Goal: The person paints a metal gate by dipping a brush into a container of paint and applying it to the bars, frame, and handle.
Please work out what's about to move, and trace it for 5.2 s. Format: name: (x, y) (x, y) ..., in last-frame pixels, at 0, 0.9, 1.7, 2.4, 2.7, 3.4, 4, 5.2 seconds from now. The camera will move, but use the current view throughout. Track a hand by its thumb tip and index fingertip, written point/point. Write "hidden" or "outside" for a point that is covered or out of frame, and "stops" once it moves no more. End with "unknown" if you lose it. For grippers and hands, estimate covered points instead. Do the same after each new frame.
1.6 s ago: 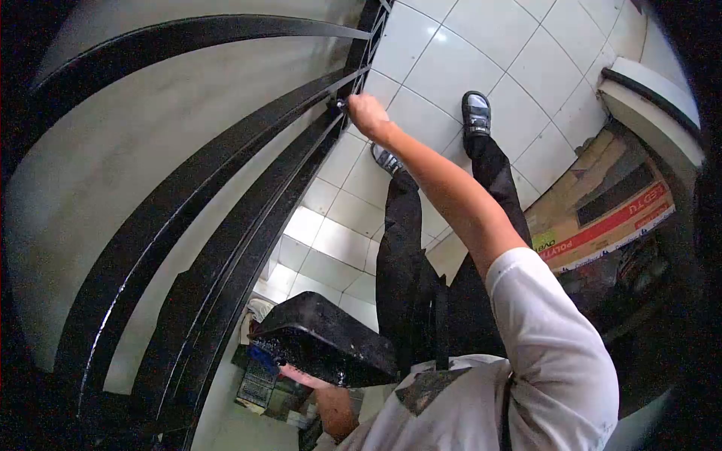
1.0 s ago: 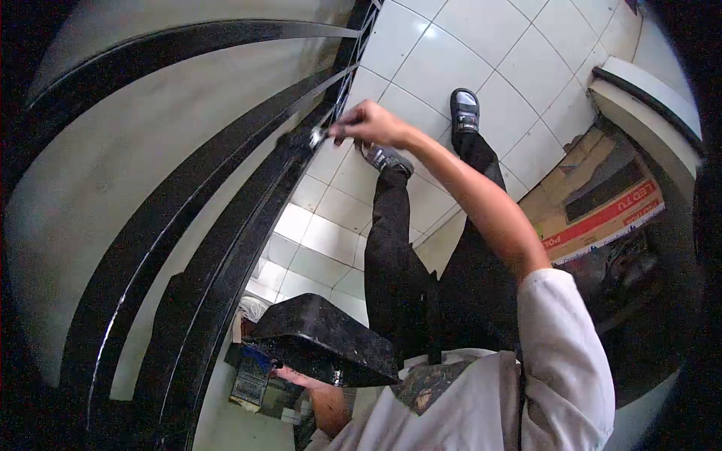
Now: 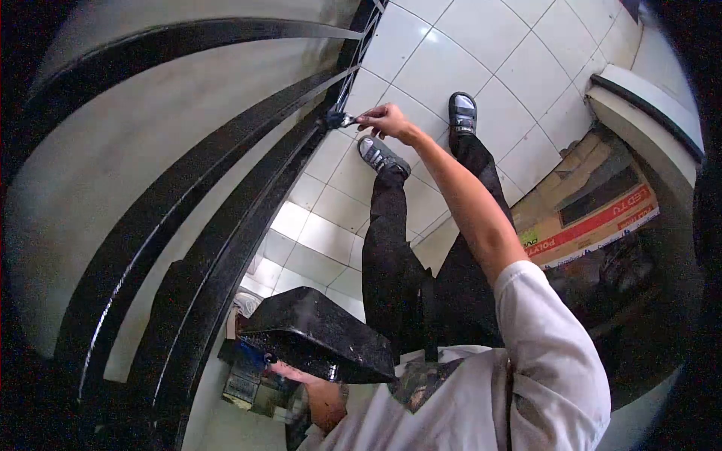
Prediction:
paintbrush with black bristles: (347, 121) (226, 269) (236, 262) (221, 302) (220, 317) (234, 267) (195, 368) (238, 356)
black rectangular paint container: hidden hidden hidden (310, 369) (312, 375) (285, 373) (277, 381) (234, 358)
right hand: (358, 121)/(356, 123) (242, 269)/(241, 262) (254, 261)/(251, 257) (236, 305)/(244, 294) (239, 321)/(246, 306) (241, 272)/(253, 256) (212, 378)/(209, 363) (254, 370)/(255, 353)

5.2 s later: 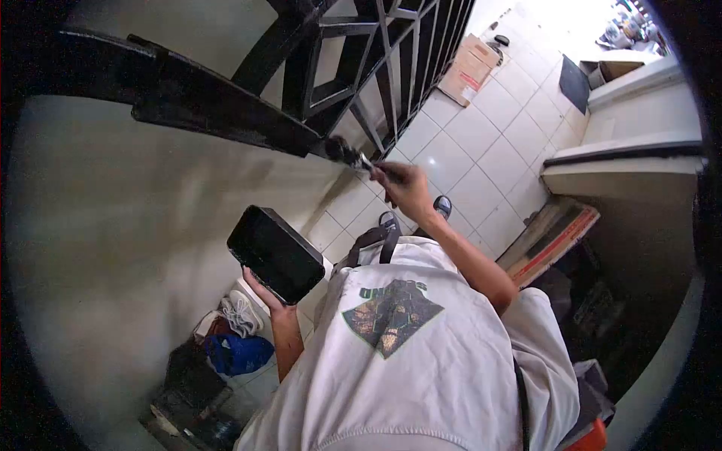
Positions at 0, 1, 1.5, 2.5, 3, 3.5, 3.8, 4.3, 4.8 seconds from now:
paintbrush with black bristles: (363, 163) (352, 165) (457, 47) (403, 116) (456, 32) (379, 146) (358, 148) (377, 156) (381, 156)
black rectangular paint container: (275, 255) (268, 252) (279, 242) (337, 226) (303, 239) (303, 242) (298, 250) (296, 267) (310, 254)
left hand: (245, 267)/(259, 246) (235, 262)/(250, 241) (247, 254)/(261, 231) (309, 245)/(316, 217) (272, 253)/(283, 230) (271, 236)/(286, 223) (265, 241)/(276, 234) (278, 262)/(269, 253) (296, 239)/(289, 237)
right hand: (374, 176)/(373, 173) (367, 175)/(363, 173) (461, 57)/(457, 56) (428, 126)/(419, 117) (462, 43)/(454, 44) (387, 149)/(388, 154) (366, 145)/(369, 150) (381, 155)/(381, 155) (389, 154)/(389, 159)

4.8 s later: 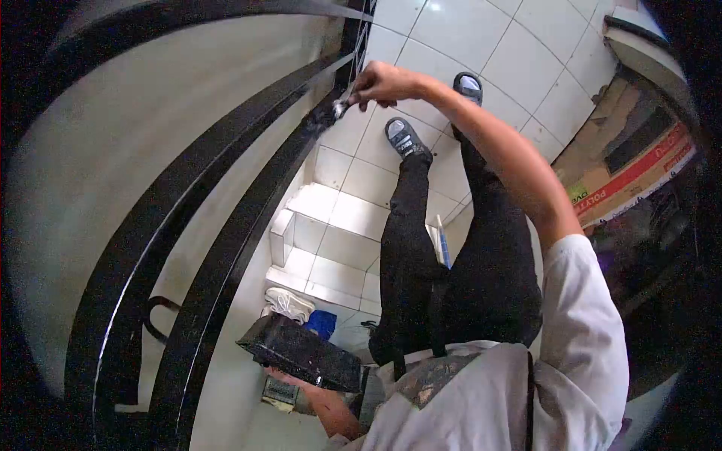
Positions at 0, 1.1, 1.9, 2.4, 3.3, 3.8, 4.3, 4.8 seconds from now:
paintbrush with black bristles: (340, 108) (349, 94) (324, 122) (345, 157) (381, 90) (395, 107) (568, 155) (649, 158)
black rectangular paint container: (301, 354) (311, 340) (314, 348) (307, 360) (302, 359) (311, 362) (336, 388) outside
left hand: (273, 366)/(269, 332) (275, 355)/(288, 313) (278, 367)/(282, 325) (277, 370)/(278, 336) (264, 357)/(269, 338) (292, 373)/(289, 343) (289, 403)/(304, 376) outside
right hand: (354, 99)/(360, 102) (360, 96)/(362, 96) (340, 115)/(343, 118) (355, 164)/(357, 163) (389, 94)/(395, 95) (396, 101)/(399, 100) (577, 162)/(571, 171) (659, 177)/(641, 169)

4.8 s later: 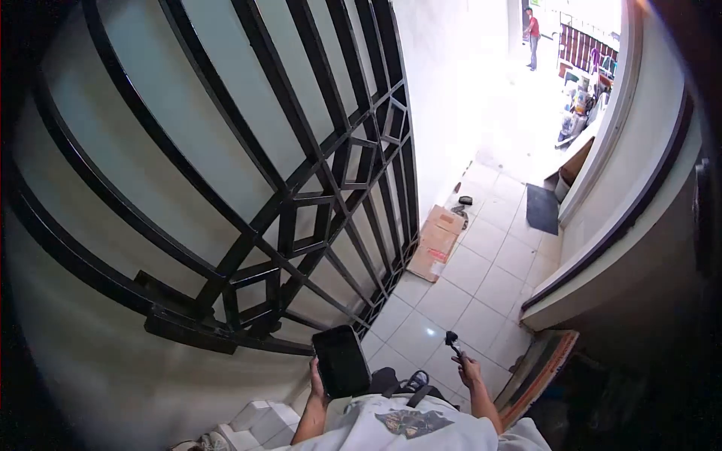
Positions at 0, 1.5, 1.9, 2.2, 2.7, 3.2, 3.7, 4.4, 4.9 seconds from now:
paintbrush with black bristles: (456, 348) (483, 193) (505, 166) (519, 153) (533, 135) (515, 127) (505, 127) (505, 119) (509, 117)
black rectangular paint container: (341, 362) (413, 201) (450, 176) (470, 144) (485, 109) (521, 131) (542, 138) (531, 148) (523, 146)
left hand: (313, 357)/(330, 351) (393, 197)/(402, 199) (436, 172)/(439, 175) (457, 139)/(463, 141) (475, 106)/(479, 108) (521, 132)/(515, 132) (547, 139)/(538, 142) (535, 153)/(524, 151) (528, 150)/(518, 151)
right hand: (463, 352)/(458, 356) (492, 198)/(486, 202) (513, 168)/(509, 173) (526, 155)/(522, 160) (538, 137)/(535, 140) (522, 125)/(520, 130) (511, 124)/(509, 130) (511, 116)/(507, 121) (514, 113)/(509, 116)

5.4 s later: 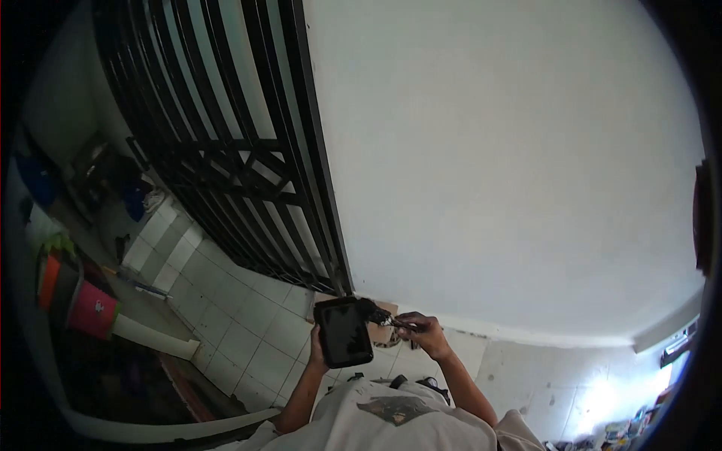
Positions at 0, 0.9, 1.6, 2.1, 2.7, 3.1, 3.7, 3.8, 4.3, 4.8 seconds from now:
paintbrush with black bristles: (390, 321) (365, 313) (288, 296) (213, 313) (169, 274) (146, 226) (117, 211) (117, 208) (111, 200) (109, 177)
black rectangular paint container: (343, 333) (303, 361) (270, 369) (192, 361) (166, 341) (148, 310) (99, 277) (96, 270) (104, 243) (108, 191)
left hand: (316, 324)/(334, 319) (231, 346)/(283, 330) (230, 373)/(257, 354) (167, 366)/(189, 353) (147, 351)/(161, 339) (131, 324)/(142, 312) (88, 282)/(97, 277) (87, 275)/(94, 269) (96, 249)/(100, 241) (102, 190)/(108, 188)
right hand: (399, 331)/(397, 322) (409, 342)/(397, 314) (309, 311)/(303, 298) (225, 323)/(223, 315) (175, 275)/(175, 273) (150, 226)/(152, 227) (118, 212)/(122, 213) (118, 209)/(121, 210) (112, 198)/(115, 200) (109, 177)/(111, 177)

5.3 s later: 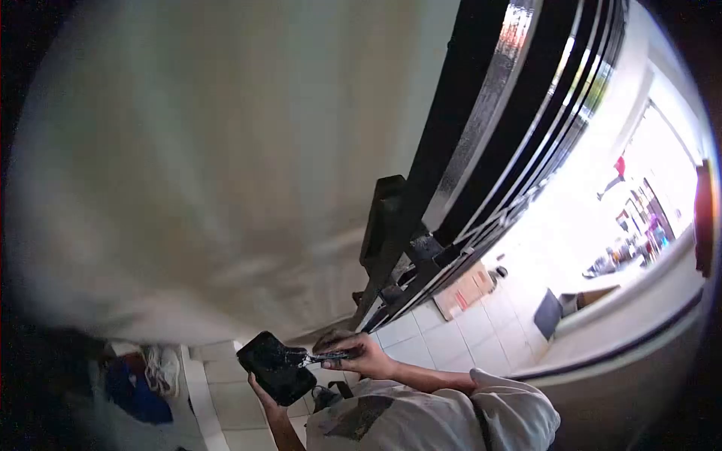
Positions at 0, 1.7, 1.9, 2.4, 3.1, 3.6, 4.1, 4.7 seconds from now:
paintbrush with black bristles: (307, 357) (335, 201) (375, 107) hidden hidden hidden (301, 159) (275, 347)
black rectangular paint container: (275, 369) hidden hidden hidden hidden hidden (268, 324) (262, 323)
right hand: (326, 369)/(319, 357) (357, 229)/(363, 211) (404, 154)/(412, 132) unknown

